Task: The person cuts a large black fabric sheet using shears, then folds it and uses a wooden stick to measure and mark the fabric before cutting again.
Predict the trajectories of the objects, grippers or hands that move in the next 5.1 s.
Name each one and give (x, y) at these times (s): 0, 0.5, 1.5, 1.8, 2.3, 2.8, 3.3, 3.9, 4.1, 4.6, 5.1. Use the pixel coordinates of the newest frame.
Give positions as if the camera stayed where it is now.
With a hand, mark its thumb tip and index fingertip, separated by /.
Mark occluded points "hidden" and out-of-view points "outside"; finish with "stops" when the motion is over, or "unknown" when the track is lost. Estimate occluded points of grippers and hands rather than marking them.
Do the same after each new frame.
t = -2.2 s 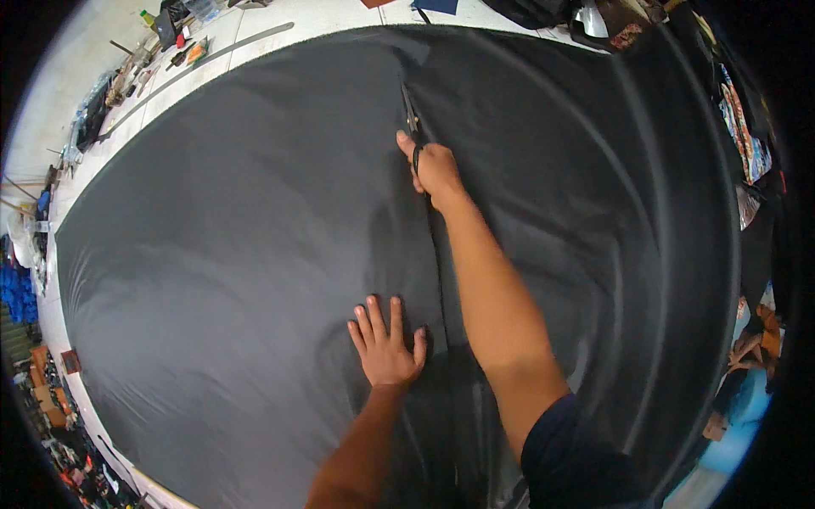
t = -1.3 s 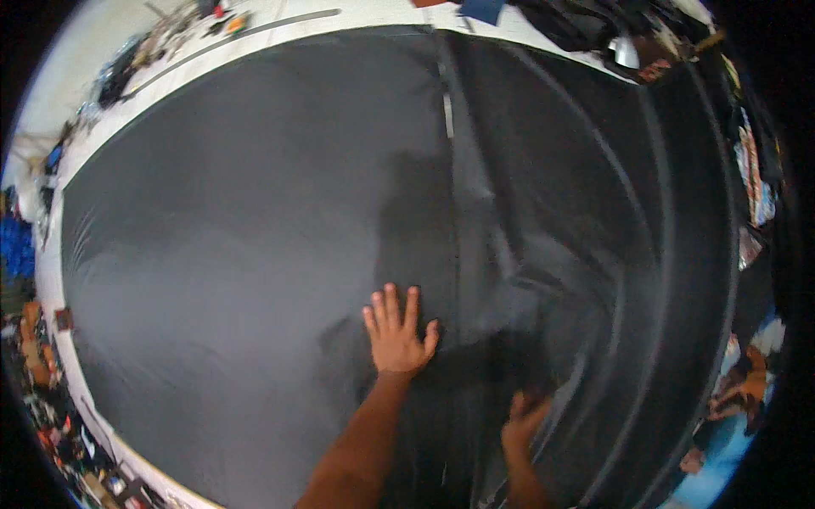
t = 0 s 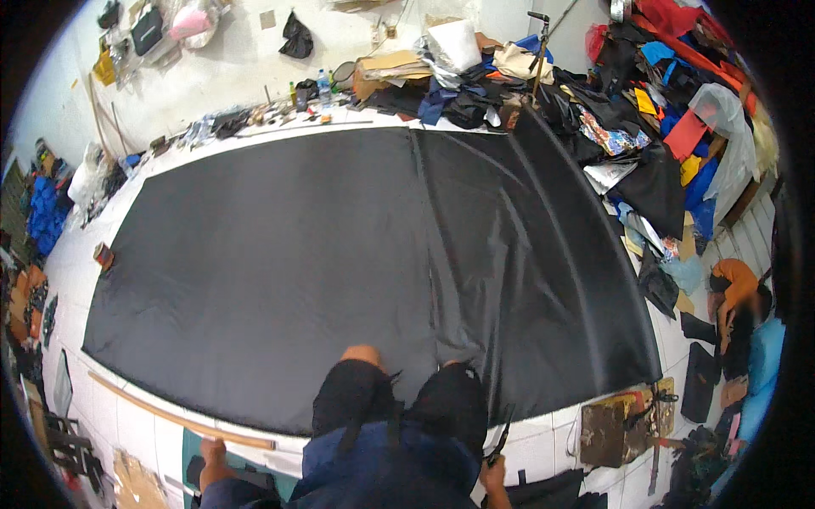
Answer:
black-handled shears: (502, 440) (505, 460) (483, 478) (483, 478) (483, 478) (483, 478) (483, 478) (483, 478) (483, 478) (483, 478) hidden
black fabric sheet on a roll: (522, 261) (522, 261) (554, 223) (565, 193) (586, 123) (569, 138) (473, 133) (360, 71) (324, 53) (199, 127) (163, 130)
left hand: (219, 436)/(213, 437) (343, 398)/(340, 379) (531, 297)/(511, 319) (565, 246)/(558, 249) (588, 150)/(594, 162) (490, 95)/(497, 108) (371, 81)/(376, 98) (299, 60)/(309, 80) (278, 61)/(290, 81) (172, 118)/(181, 129) (131, 135)/(139, 147)
right hand: (485, 456)/(494, 455) (473, 452)/(492, 439) (600, 344)/(590, 350) (646, 339)/(645, 335) (627, 166)/(633, 174) (530, 190)/(540, 232) (292, 209)/(304, 249) (196, 199)/(198, 238) (172, 197)/(173, 235) (101, 244)/(100, 264) (82, 262)/(81, 282)

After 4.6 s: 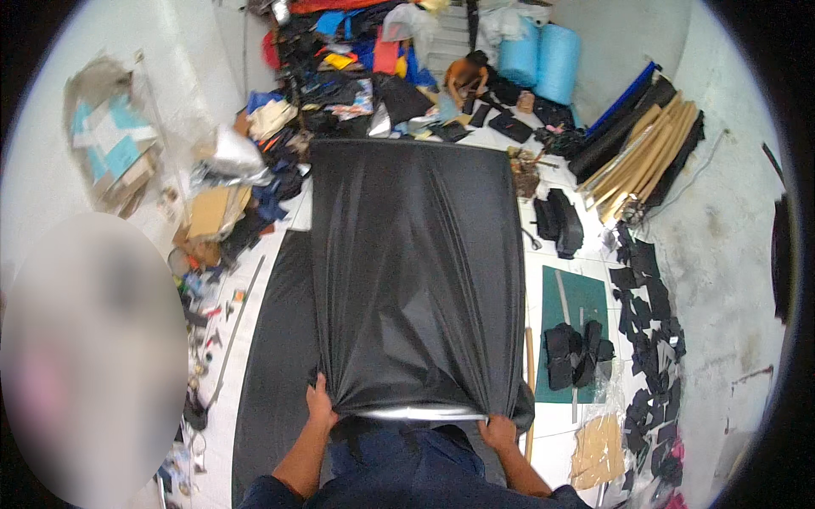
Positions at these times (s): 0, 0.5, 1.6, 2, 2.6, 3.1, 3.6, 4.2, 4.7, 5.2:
black fabric sheet on a roll: (418, 280) (367, 358) outside outside outside outside outside outside outside outside
left hand: (320, 375)/(324, 372) (307, 463)/(310, 460) outside outside outside outside outside outside outside outside
right hand: (478, 421)/(489, 423) (480, 481)/(494, 480) outside outside outside outside outside outside outside outside

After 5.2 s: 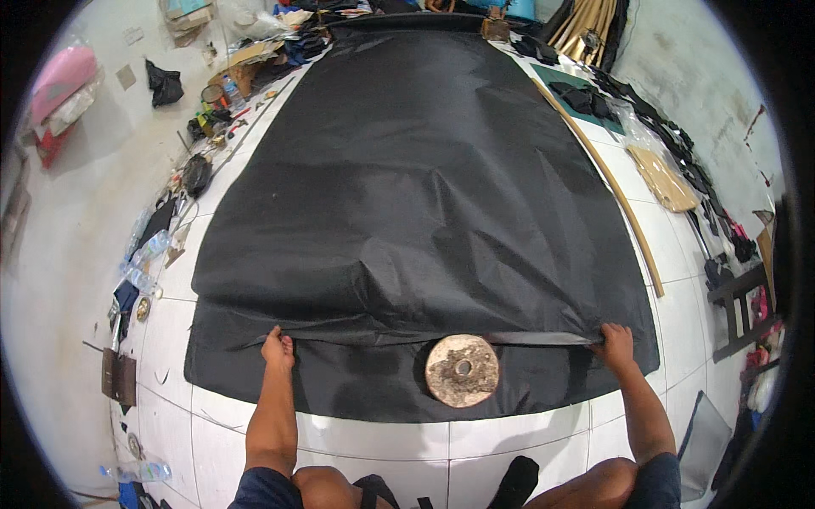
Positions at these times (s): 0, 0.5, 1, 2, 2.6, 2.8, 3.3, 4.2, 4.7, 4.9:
black fabric sheet on a roll: (407, 191) (411, 194) (454, 202) (458, 257) (473, 253) (502, 258) (517, 250) (518, 261) stops
red cement-filled can weight: (461, 370) (461, 370) (461, 370) (469, 426) (479, 480) stops
left hand: (273, 323)/(279, 329) (249, 378)/(247, 379) (281, 378)/(280, 379) (309, 369)/(312, 376) (301, 375)/(303, 388) (295, 376)/(300, 387) (292, 374)/(266, 367) (360, 374)/(344, 341) stops
right hand: (593, 347)/(602, 332) (562, 357)/(563, 342) (600, 354)/(601, 335) (472, 447)/(475, 425) (550, 393)/(557, 397) (623, 353)/(623, 373) (629, 351)/(643, 359) (601, 341)/(619, 328) (595, 344)/(614, 333) (599, 347)/(618, 337)

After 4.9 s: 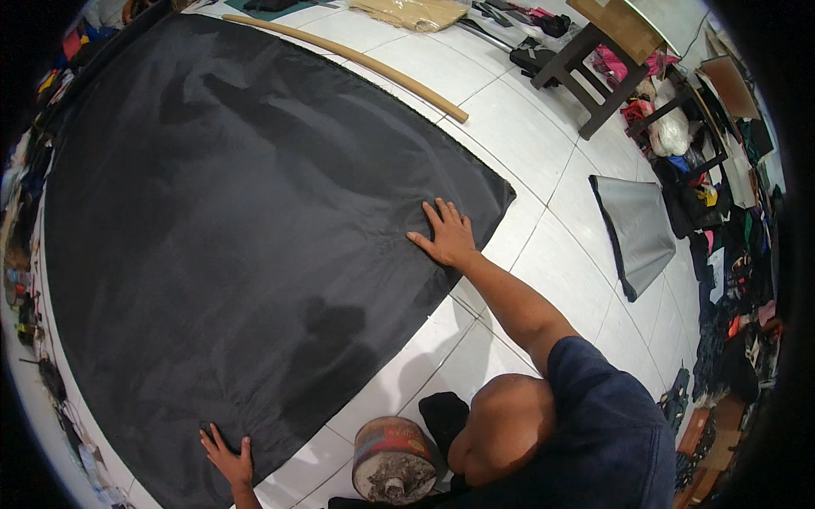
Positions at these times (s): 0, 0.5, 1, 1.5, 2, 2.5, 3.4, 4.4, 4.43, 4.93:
black fabric sheet on a roll: (242, 235) (244, 225) (249, 233) (251, 302) (234, 329) (199, 355) (167, 379) (190, 339) (192, 333) (246, 258)
left hand: (246, 438)/(210, 426) (248, 440)/(210, 427) (250, 443)/(212, 430) (251, 439)/(212, 428) (259, 435)/(219, 425) (227, 477)/(212, 489) (180, 465)/(172, 475) (250, 424)/(217, 409) (261, 421)/(226, 405) (265, 431)/(226, 413)
right hand: (411, 232)/(429, 202) (456, 199)/(478, 182) (455, 197)/(479, 178) (414, 234)/(419, 202) (370, 352)/(349, 324) (378, 342)/(354, 313) (399, 343)/(361, 300) (345, 340)/(327, 305) (338, 340)/(320, 306) (364, 289)/(360, 250)

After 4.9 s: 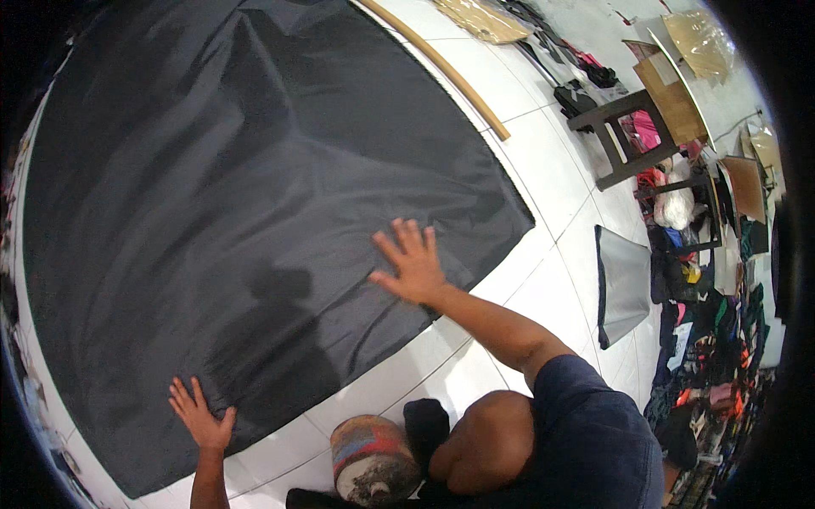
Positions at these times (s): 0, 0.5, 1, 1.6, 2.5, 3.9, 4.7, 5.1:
black fabric sheet on a roll: (255, 210) (263, 202) (164, 134) stops
red cement-filled can weight: (374, 462) (374, 462) (368, 465) (283, 390) (270, 386) stops
left hand: (229, 405)/(190, 378) (227, 407)/(188, 379) (227, 421)/(186, 405) (227, 415)/(186, 399) outside outside outside outside
right hand: (375, 277)/(381, 235) (483, 173)/(497, 169) (395, 488)/(370, 480) (304, 404)/(303, 387) (623, 491)/(619, 464) (693, 57)/(688, 64) outside outside

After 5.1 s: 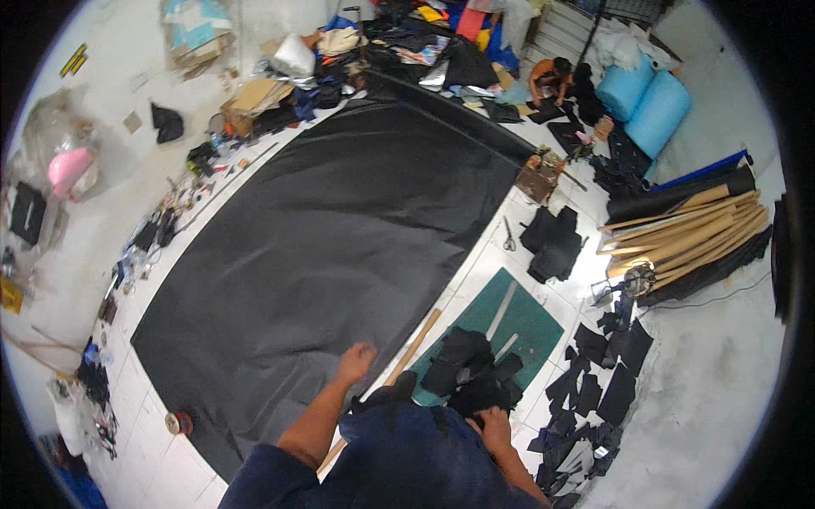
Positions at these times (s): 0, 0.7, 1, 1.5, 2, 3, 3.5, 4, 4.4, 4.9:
black fabric sheet on a roll: (331, 248) (331, 248) (331, 248) (331, 248) (379, 262) (377, 269) (406, 246) (414, 237) (410, 239) (374, 269)
long wooden stick: (400, 364) (400, 364) (400, 364) (400, 364) (400, 364) (400, 364) (400, 364) (400, 364) (400, 364) (393, 382)
left hand: (371, 353)/(368, 350) (502, 299)/(492, 301) (546, 305)/(545, 304) (419, 312)/(417, 322) (411, 329)/(409, 343) (402, 332)/(407, 336) (400, 333)/(390, 344) (407, 328)/(391, 337) (414, 318)/(396, 327) (404, 359)/(406, 377)
right hand: (469, 421)/(477, 410) (537, 267)/(539, 265) (566, 249)/(573, 254) (485, 208)/(492, 210) (478, 198)/(476, 201) (483, 203)/(484, 205) (488, 207)/(491, 209) (484, 206)/(486, 201) (473, 211)/(471, 199) (460, 206)/(455, 198)

